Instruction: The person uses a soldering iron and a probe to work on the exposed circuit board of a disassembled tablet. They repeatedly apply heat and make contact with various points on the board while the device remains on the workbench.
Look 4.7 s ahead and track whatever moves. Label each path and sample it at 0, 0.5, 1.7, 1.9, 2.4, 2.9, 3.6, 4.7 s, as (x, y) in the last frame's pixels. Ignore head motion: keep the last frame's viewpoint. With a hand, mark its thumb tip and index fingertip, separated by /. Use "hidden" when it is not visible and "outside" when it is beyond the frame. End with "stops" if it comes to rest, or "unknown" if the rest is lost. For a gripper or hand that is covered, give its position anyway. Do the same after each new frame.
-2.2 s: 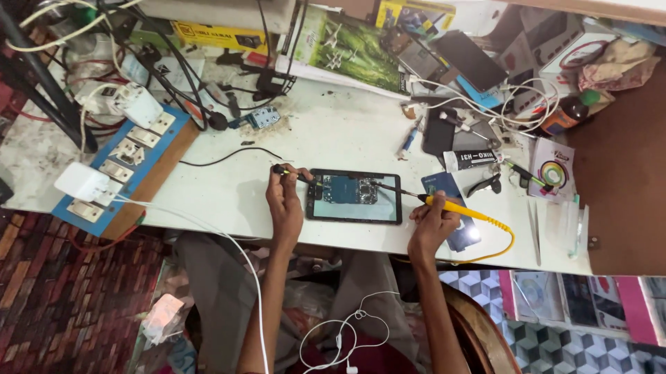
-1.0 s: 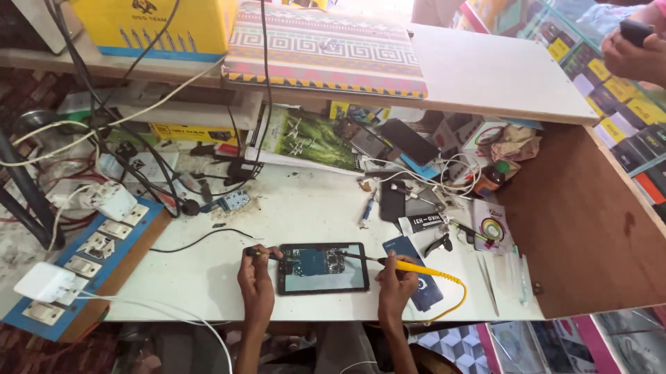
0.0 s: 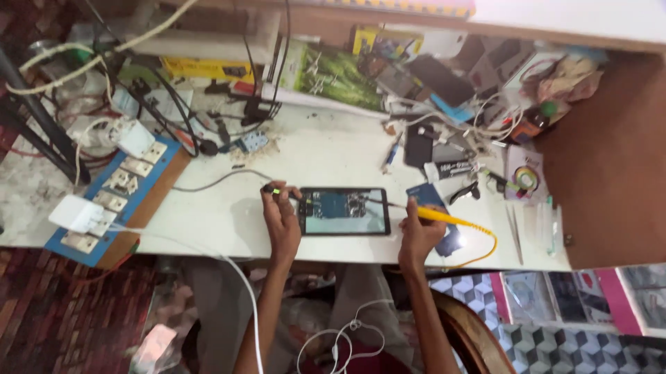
yellow soldering iron: (427, 213) (434, 218) (427, 216) (425, 215) (428, 214) (426, 212) (429, 212) (417, 203)
left hand: (282, 190)/(287, 185) (283, 196)/(255, 178) (269, 193)/(254, 175) (272, 191)/(258, 171) (272, 186)/(264, 167) (283, 186)/(252, 164) (287, 187)/(254, 161) (288, 188)/(259, 162)
right hand: (414, 199)/(423, 207) (429, 204)/(428, 214) (419, 203)/(419, 210) (418, 202)/(420, 209) (420, 200)/(420, 207) (419, 198)/(419, 205) (423, 199)/(421, 206) (404, 190)/(409, 198)

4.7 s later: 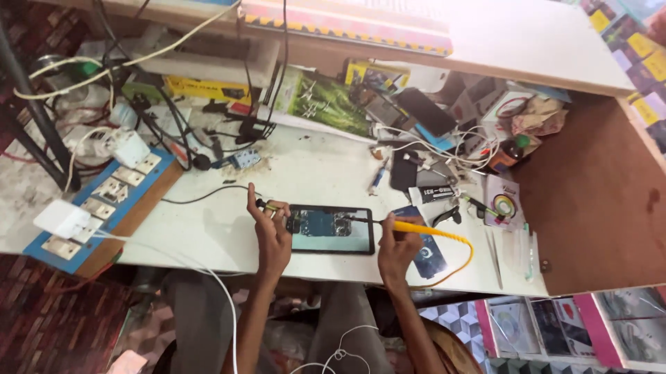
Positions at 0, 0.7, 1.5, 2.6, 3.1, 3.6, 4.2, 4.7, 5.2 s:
yellow soldering iron: (402, 226) (370, 184) (423, 230) (406, 232) (390, 208) (356, 175) (326, 178) (340, 185) (395, 203)
left hand: (277, 206)/(251, 180) (277, 205)/(250, 180) (274, 202)/(246, 181) (272, 206)/(251, 187) (276, 205)/(257, 186) (275, 205)/(263, 189) (282, 204)/(271, 194) (282, 205)/(274, 199) (272, 203)/(265, 199)
right hand: (390, 214)/(394, 222) (358, 188)/(358, 179) (417, 218)/(413, 221) (394, 224)/(393, 227) (373, 202)/(380, 208) (338, 182)/(360, 187) (320, 194)/(327, 173) (333, 198)/(341, 191) (380, 197)/(383, 202)

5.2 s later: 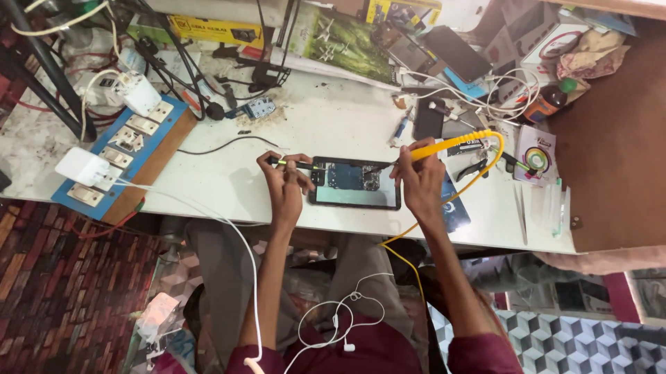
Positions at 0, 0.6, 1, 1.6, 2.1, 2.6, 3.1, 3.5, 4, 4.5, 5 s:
yellow soldering iron: (419, 154) (425, 174) (428, 171) (397, 149) (447, 175) (438, 185) stops
left hand: (289, 153)/(282, 149) (298, 152)/(294, 150) (299, 155)/(294, 155) (298, 156)/(291, 158) (301, 155)/(295, 151) (298, 157)/(291, 158) (296, 158)/(290, 161) (296, 161)/(291, 162) (300, 162)/(292, 164) (300, 162)/(293, 162) (298, 158)/(292, 158)
right hand: (403, 147)/(406, 153) (414, 162)/(414, 172) (415, 160)/(417, 169) (379, 148)/(390, 147) (442, 159)/(434, 167) (431, 169)/(424, 185) (431, 172)/(420, 189) (433, 174)/(423, 183) (435, 174)/(424, 188) stops

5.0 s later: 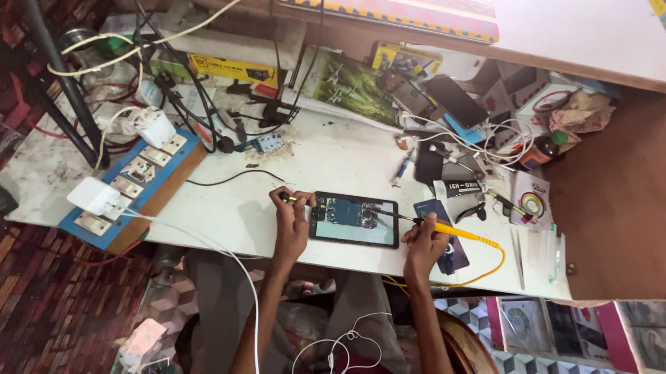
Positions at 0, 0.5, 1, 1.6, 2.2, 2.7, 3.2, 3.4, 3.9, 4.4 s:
left hand: (302, 193)/(295, 192) (299, 194)/(293, 193) (299, 196)/(293, 194) (299, 195)/(292, 193) (297, 195)/(291, 193) (296, 191)/(290, 189) (299, 190)/(292, 181) (300, 184)/(293, 176) (303, 191)/(296, 185) (301, 193)/(293, 187)
right hand: (434, 214)/(425, 225) (433, 215)/(426, 225) (430, 215)/(423, 223) (425, 215)/(423, 223) (420, 216)/(423, 219) (420, 214)/(419, 220) (422, 214)/(416, 223) (421, 213)/(412, 225) (426, 216)/(421, 222) (435, 216)/(427, 223)

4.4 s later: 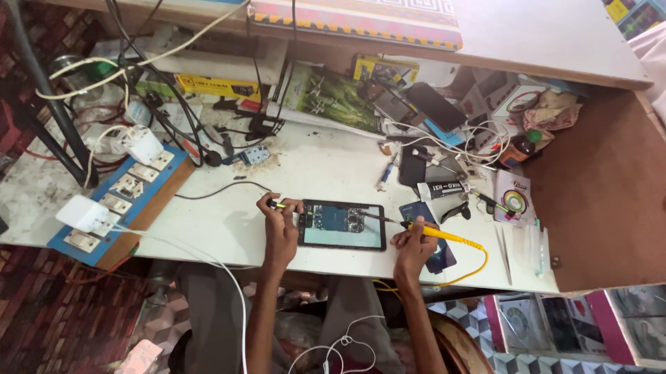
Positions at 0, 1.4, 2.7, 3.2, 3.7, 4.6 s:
yellow soldering iron: (427, 231) (419, 204) (390, 177) (383, 175) (381, 169) (395, 185)
right hand: (422, 219)/(415, 226) (405, 196)/(404, 207) (371, 184)/(373, 184) (365, 184)/(365, 172) (364, 176)/(363, 175) (382, 187)/(376, 182)

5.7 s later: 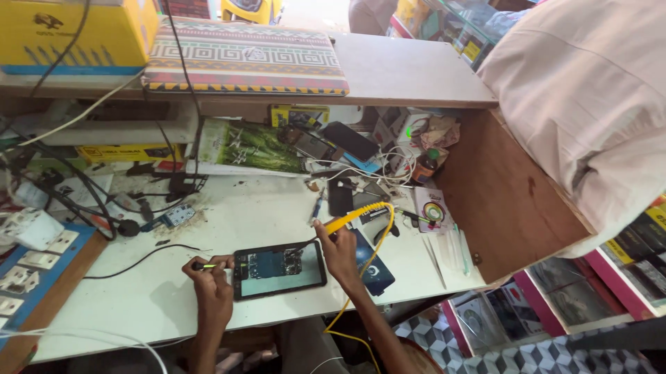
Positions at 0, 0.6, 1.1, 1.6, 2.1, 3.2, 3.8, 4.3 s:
yellow soldering iron: (333, 226) (332, 229) (347, 241) (354, 252) (351, 255) (354, 255) (349, 254) (347, 256)
right hand: (316, 223)/(321, 237) (315, 231)/(321, 232) (330, 238)/(336, 238) (337, 247)/(346, 247) (334, 250)/(342, 250) (337, 248)/(341, 249) (333, 247)/(337, 248) (331, 250)/(336, 251)

